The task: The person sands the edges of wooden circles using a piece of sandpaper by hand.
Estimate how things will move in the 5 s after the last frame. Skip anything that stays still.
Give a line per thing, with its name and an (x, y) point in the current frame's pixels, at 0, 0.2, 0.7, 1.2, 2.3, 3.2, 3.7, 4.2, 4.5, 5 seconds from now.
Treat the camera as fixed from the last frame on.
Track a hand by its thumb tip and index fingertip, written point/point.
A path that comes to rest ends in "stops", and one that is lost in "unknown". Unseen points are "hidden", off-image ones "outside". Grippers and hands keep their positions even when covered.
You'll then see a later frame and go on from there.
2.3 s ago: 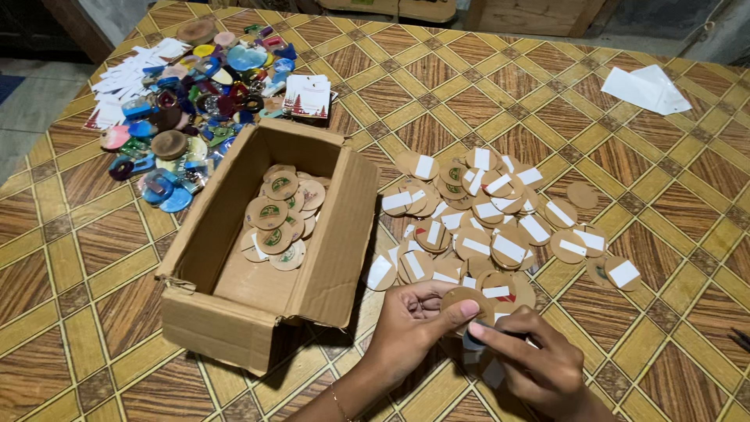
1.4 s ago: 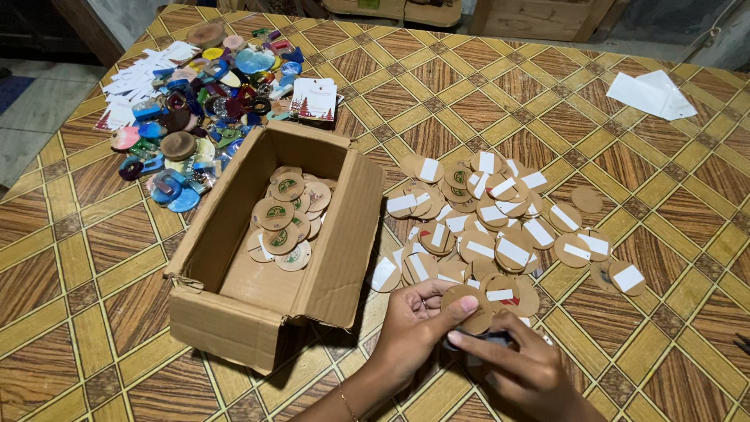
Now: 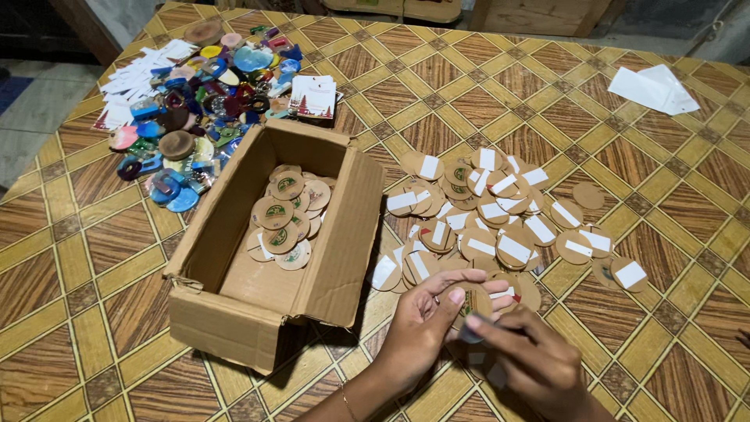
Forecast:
wooden circle with green logo and white label: (466, 306) (464, 307) (462, 304) (472, 289) (471, 304) (479, 302) (475, 302) (481, 304) (476, 305) (475, 309)
folded gray sandpaper: (473, 331) (463, 334) (472, 328) (497, 305) (485, 327) (477, 333) (502, 316) (519, 296) (507, 293) (509, 300)
left hand: (466, 291)/(487, 280) (466, 293)/(485, 282) (460, 289)/(480, 280) (455, 284)/(484, 262) (466, 296)/(473, 283) (464, 294)/(459, 294) (464, 295)/(458, 290) (475, 297)/(490, 302) (474, 304)/(462, 260) (472, 302)/(478, 284)
right hand: (476, 350)/(478, 318) (468, 352)/(464, 328) (470, 354)/(463, 322) (502, 320)/(495, 298) (498, 336)/(483, 320) (483, 351)/(474, 328) (517, 325)/(503, 312) (522, 308)/(511, 284) (509, 315)/(499, 290) (513, 318)/(511, 301)

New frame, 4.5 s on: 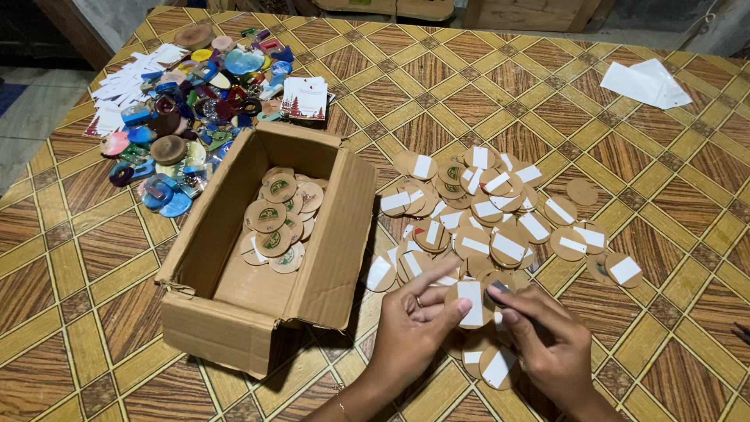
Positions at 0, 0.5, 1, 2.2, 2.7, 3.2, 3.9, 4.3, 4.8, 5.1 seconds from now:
wooden circle with green logo and white label: (470, 305) (470, 309) (472, 310) (462, 315) (459, 339) (458, 351) (459, 364) (457, 361) (458, 372) (458, 376)
folded gray sandpaper: (502, 292) (504, 299) (479, 331) (473, 340) (464, 359) (462, 364) (470, 368) (460, 383) (468, 373) (469, 378)
left hand: (468, 304)/(456, 259) (466, 302)/(473, 283) (470, 305)/(478, 288) (471, 301)/(472, 319) (459, 301)/(430, 343) (473, 314)/(432, 349) (476, 322)/(435, 356) (472, 319)/(430, 356) (477, 333)/(435, 361) (479, 333)/(444, 366)
right hand: (504, 313)/(494, 289) (508, 316)/(505, 300) (486, 346)/(475, 327) (493, 341)/(469, 335) (478, 364)/(457, 357) (475, 370)/(454, 366) (490, 375)/(465, 377) (482, 384)/(457, 391) (481, 377)/(465, 380) (484, 382)/(469, 387)

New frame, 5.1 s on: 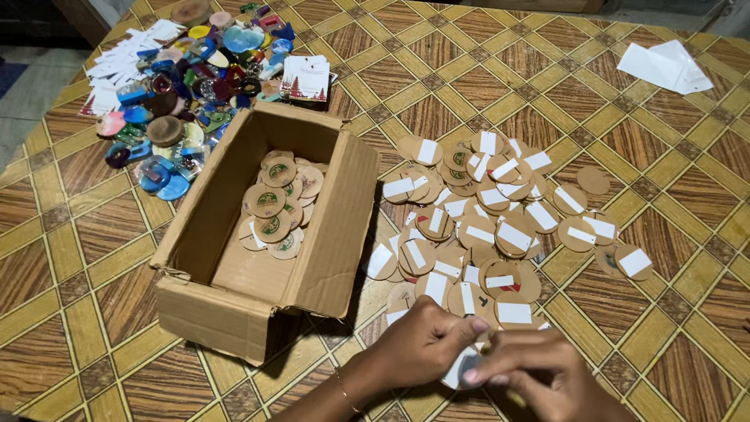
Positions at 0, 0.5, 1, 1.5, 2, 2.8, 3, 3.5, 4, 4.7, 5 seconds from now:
wooden circle with green logo and white label: (459, 367) (456, 356) (470, 289) (483, 315) (487, 308) (482, 314) (488, 308) (481, 302) (484, 309) (489, 301) (492, 310)
folded gray sandpaper: (471, 370) (595, 270) (499, 312) (497, 310) (514, 295) (491, 311) (555, 280) (514, 291) (509, 293) (543, 295) (520, 294)
left hand: (482, 325)/(445, 357) (474, 304)/(424, 338) (475, 293)/(449, 315) (490, 330)/(489, 274) (484, 322)/(497, 279) (480, 330)/(494, 285) (491, 325)/(506, 290) (491, 308)/(497, 311) (492, 311)/(493, 321) (493, 310)/(488, 295) (488, 318)/(497, 301)
right hand: (486, 374)/(470, 379) (600, 276)/(587, 256) (508, 330)/(499, 318) (503, 322)/(501, 293) (508, 305)/(503, 278) (494, 332)/(481, 305) (544, 276)/(539, 251) (510, 316)/(504, 281) (511, 311)/(499, 280) (533, 294)/(522, 261) (508, 315)/(507, 284)

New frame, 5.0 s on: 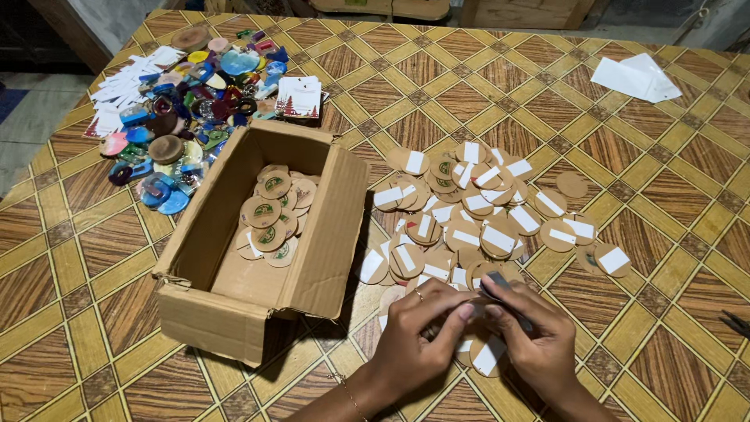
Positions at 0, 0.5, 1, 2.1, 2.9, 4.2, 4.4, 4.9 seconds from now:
wooden circle with green logo and white label: (471, 304) (477, 312) (475, 310) (462, 290) (468, 295) (454, 295) (449, 290) (447, 290)
folded gray sandpaper: (499, 290) (506, 296) (511, 297) (475, 305) (537, 286) (491, 303) (474, 302) (491, 304)
left hand: (468, 311)/(476, 295) (471, 315)/(483, 297) (457, 296)/(483, 286) (454, 293)/(460, 284) (465, 300)/(466, 290) (454, 288)/(458, 274) (445, 280)/(454, 265) (442, 280)/(452, 266)
right hand: (489, 311)/(487, 281) (496, 310)/(495, 293) (497, 308)/(502, 289) (473, 327)/(466, 304) (523, 274)/(505, 255) (486, 311)/(490, 300) (489, 318)/(473, 295) (461, 341)/(466, 310)

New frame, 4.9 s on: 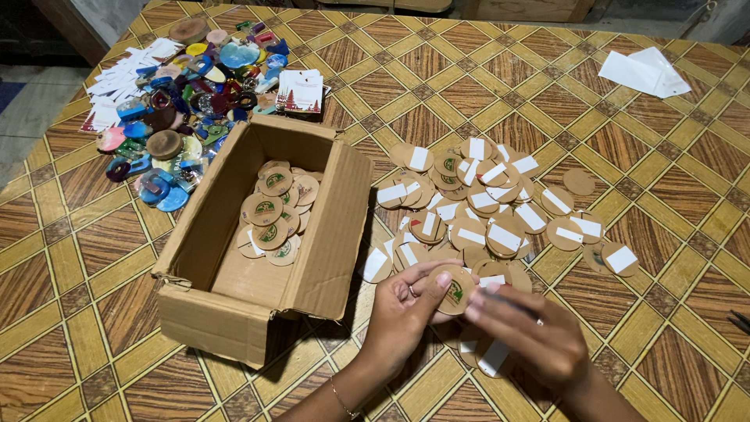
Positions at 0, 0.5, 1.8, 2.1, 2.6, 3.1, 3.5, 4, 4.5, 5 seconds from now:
wooden circle with green logo and white label: (452, 290) (459, 293) (455, 294) (457, 297) (462, 303) (463, 303) (467, 310) (466, 299) (459, 299) (456, 299)
folded gray sandpaper: (498, 305) (489, 312) (486, 304) (487, 307) (490, 313) (482, 324) (493, 319) (514, 272) (470, 291) (477, 294)
left hand: (448, 280)/(457, 265) (457, 283)/(467, 269) (452, 287)/(459, 273) (457, 290)/(465, 279) (465, 296)/(476, 285) (462, 294)/(476, 285) (470, 302)/(485, 292) (470, 298)/(474, 275) (471, 304)/(470, 321) (469, 304)/(472, 272)
right hand: (467, 343)/(472, 310) (478, 336)/(464, 315) (470, 340)/(467, 311) (478, 341)/(469, 314) (506, 324)/(473, 313) (490, 347)/(461, 335) (508, 336)/(488, 316) (521, 288)/(521, 259) (475, 318)/(472, 283) (465, 331)/(461, 297)

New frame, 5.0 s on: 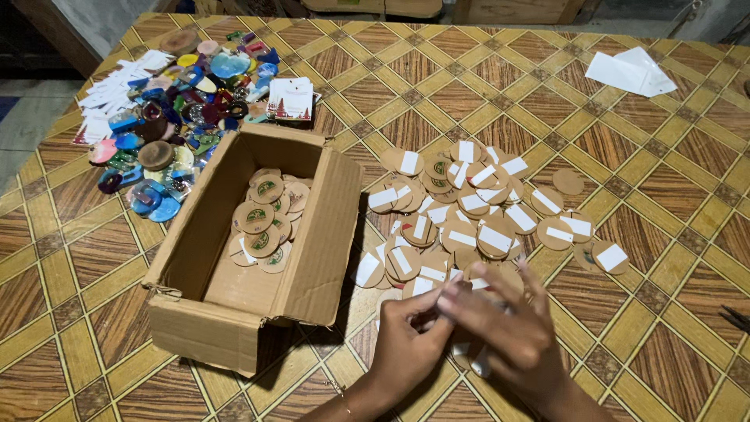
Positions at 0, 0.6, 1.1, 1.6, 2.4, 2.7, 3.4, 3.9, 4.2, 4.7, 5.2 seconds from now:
wooden circle with green logo and white label: (445, 302) (447, 298) (445, 299) (442, 305) (446, 302) (455, 306) (437, 307) (444, 318) (452, 330) (459, 337) (452, 300)
folded gray sandpaper: (465, 298) (476, 293) (468, 296) (460, 294) (464, 317) (471, 314) (447, 346) (447, 351) (466, 350) (489, 270) (494, 287)
left hand: (458, 307)/(461, 275) (457, 303)/(460, 274) (456, 304)/(466, 285) (453, 312)/(467, 284) (461, 310)/(468, 296) (465, 317)/(466, 308) (433, 296)/(429, 335) (433, 293)/(415, 335) (444, 303)/(423, 349) (452, 308)/(428, 354) (461, 307)/(469, 327)
right hand: (455, 335)/(449, 301) (492, 317)/(467, 276) (463, 315)/(461, 280) (479, 337)/(440, 305) (485, 347)/(466, 315) (483, 346)/(467, 315) (466, 355)/(445, 338) (466, 371)/(442, 354) (468, 318)/(468, 337) (508, 275)/(493, 265) (504, 289)/(499, 271)

